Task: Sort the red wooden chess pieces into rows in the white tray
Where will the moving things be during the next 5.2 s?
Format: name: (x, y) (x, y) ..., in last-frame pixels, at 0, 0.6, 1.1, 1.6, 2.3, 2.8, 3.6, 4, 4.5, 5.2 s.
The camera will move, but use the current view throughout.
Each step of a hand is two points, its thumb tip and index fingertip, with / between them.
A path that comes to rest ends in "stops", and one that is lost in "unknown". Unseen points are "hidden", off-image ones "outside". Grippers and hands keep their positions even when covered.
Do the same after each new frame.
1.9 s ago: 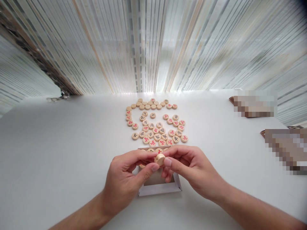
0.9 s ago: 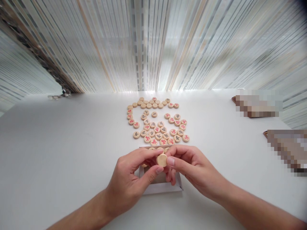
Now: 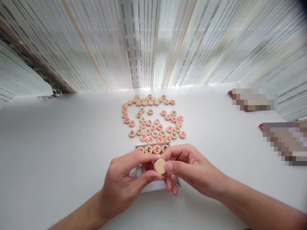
round wooden chess piece with black 車 character: (160, 166) (162, 170) (162, 172) (161, 168) (158, 158) (157, 159) (156, 159) (156, 159) (173, 155) (167, 160)
left hand: (163, 175)/(164, 160) (165, 180)/(165, 164) (165, 179)/(170, 171) (163, 178)/(163, 162) (154, 162)/(157, 154) (157, 164)/(158, 153) (159, 165)/(160, 156) (158, 160)/(160, 163) (136, 147)/(143, 145) (137, 145)/(142, 144)
right hand: (161, 167)/(158, 171) (161, 188)/(162, 176) (158, 178)/(165, 176) (161, 195)/(160, 172) (161, 164)/(155, 158) (160, 166)/(154, 157) (166, 160)/(154, 153) (162, 165)/(156, 159) (176, 160)/(174, 158) (173, 162)/(173, 163)

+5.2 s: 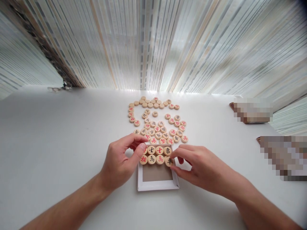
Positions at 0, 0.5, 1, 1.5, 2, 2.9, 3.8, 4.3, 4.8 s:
round wooden chess piece with red 車 character: (172, 106) (172, 106) (172, 106) (172, 106) (172, 106) (172, 106) (172, 106) (172, 106) (171, 131)
left hand: (143, 144)/(147, 143) (143, 144)/(147, 143) (144, 143)/(147, 143) (142, 142)/(146, 142) (133, 131)/(135, 132) (133, 130)/(133, 132) (134, 131)/(135, 134) (134, 132)/(135, 134) (142, 138)/(143, 139)
right hand: (174, 164)/(175, 165) (173, 164)/(168, 165) (173, 163)/(168, 165) (175, 158)/(173, 161) (184, 133)/(187, 143) (191, 121)/(188, 127) (180, 109)/(179, 108) (170, 106)/(169, 106) (166, 134)/(166, 130)

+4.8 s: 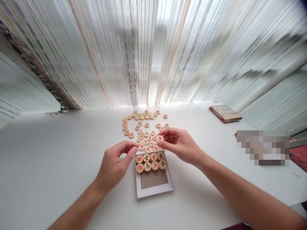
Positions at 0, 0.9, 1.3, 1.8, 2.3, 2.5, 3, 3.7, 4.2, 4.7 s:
round wooden chess piece with red 車 character: (160, 139) (156, 171) (156, 169) (156, 170) (156, 170) (156, 166) (157, 164) (158, 166) (159, 168) (160, 173)
left hand: (137, 148)/(138, 149) (155, 172)/(156, 174) (156, 170)/(158, 168) (157, 171)/(159, 170) (156, 169)/(160, 169) (157, 168)/(162, 161) (159, 170)/(162, 154) (162, 182)/(170, 170) (161, 177)/(165, 161) (163, 183)/(164, 167)
right hand: (156, 142)/(157, 138) (156, 176)/(152, 169) (153, 175)/(157, 171) (152, 175)/(159, 172) (152, 173)/(156, 173) (154, 167)/(155, 168) (156, 172)/(150, 164) (155, 179)/(162, 175) (159, 168)/(158, 173) (159, 192)/(160, 177)

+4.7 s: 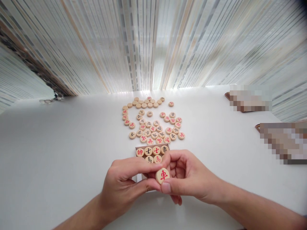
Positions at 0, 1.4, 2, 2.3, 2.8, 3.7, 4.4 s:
round wooden chess piece with red 車 character: (163, 176) (164, 178) (163, 173) (161, 169) (160, 165) (158, 160) (160, 166)
left hand: (166, 188)/(168, 168) (164, 189)/(171, 171) (162, 181)/(168, 170) (159, 174)/(166, 165) (158, 172)/(161, 158) (161, 166)/(162, 153) (161, 176)/(164, 157)
right hand: (161, 201)/(162, 176) (158, 194)/(167, 181) (164, 178)/(159, 181) (163, 177)/(156, 173) (159, 171)/(156, 160) (161, 169)/(153, 155) (161, 163)/(163, 174)

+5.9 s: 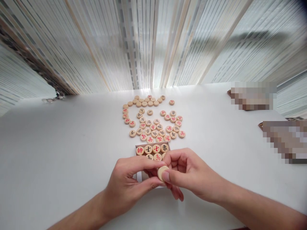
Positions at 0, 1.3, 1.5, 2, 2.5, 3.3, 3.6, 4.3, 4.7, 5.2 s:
round wooden chess piece with red 車 character: (163, 173) (160, 168) (159, 163) (157, 163) (178, 140) (144, 176) (142, 175) (141, 172) stops
left hand: (166, 182)/(170, 170) (163, 178)/(164, 160) (159, 171)/(161, 157) (157, 163)/(157, 160) (136, 144)/(141, 151) (135, 138)/(139, 144) (136, 139)/(140, 144) (136, 139)/(140, 144) (136, 139)/(140, 145) (133, 136)/(137, 141)
right hand: (156, 186)/(167, 180) (159, 178)/(161, 172) (163, 171)/(157, 167) (160, 170)/(155, 160) (173, 150)/(172, 137) (147, 178)/(143, 177) (145, 176)/(142, 179) (145, 174)/(142, 179) (157, 167)/(154, 172) (186, 118)/(185, 129)

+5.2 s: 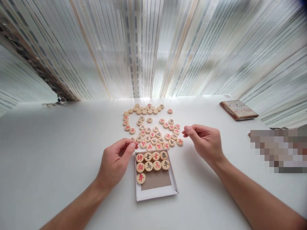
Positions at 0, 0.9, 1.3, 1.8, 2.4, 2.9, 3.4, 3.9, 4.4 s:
round wooden chess piece with red 炮 character: (142, 133) (142, 133) (142, 133) (142, 133) (142, 133) (143, 132) (143, 139) (143, 149) (150, 160)
left hand: (135, 143)/(137, 148) (135, 142)/(137, 147) (135, 143)/(137, 148) (135, 144)/(137, 148) (131, 138)/(134, 141) (130, 139)/(133, 142) (132, 140)/(134, 142) (137, 147)/(141, 149) (154, 163)/(153, 158)
right hand: (184, 127)/(183, 137) (171, 146)/(166, 145) (170, 148)/(166, 149) (170, 149)/(165, 149) (162, 138)/(159, 140) (142, 135)/(139, 134) (142, 135)/(144, 137) (145, 156)/(141, 151) (149, 168)/(149, 159)

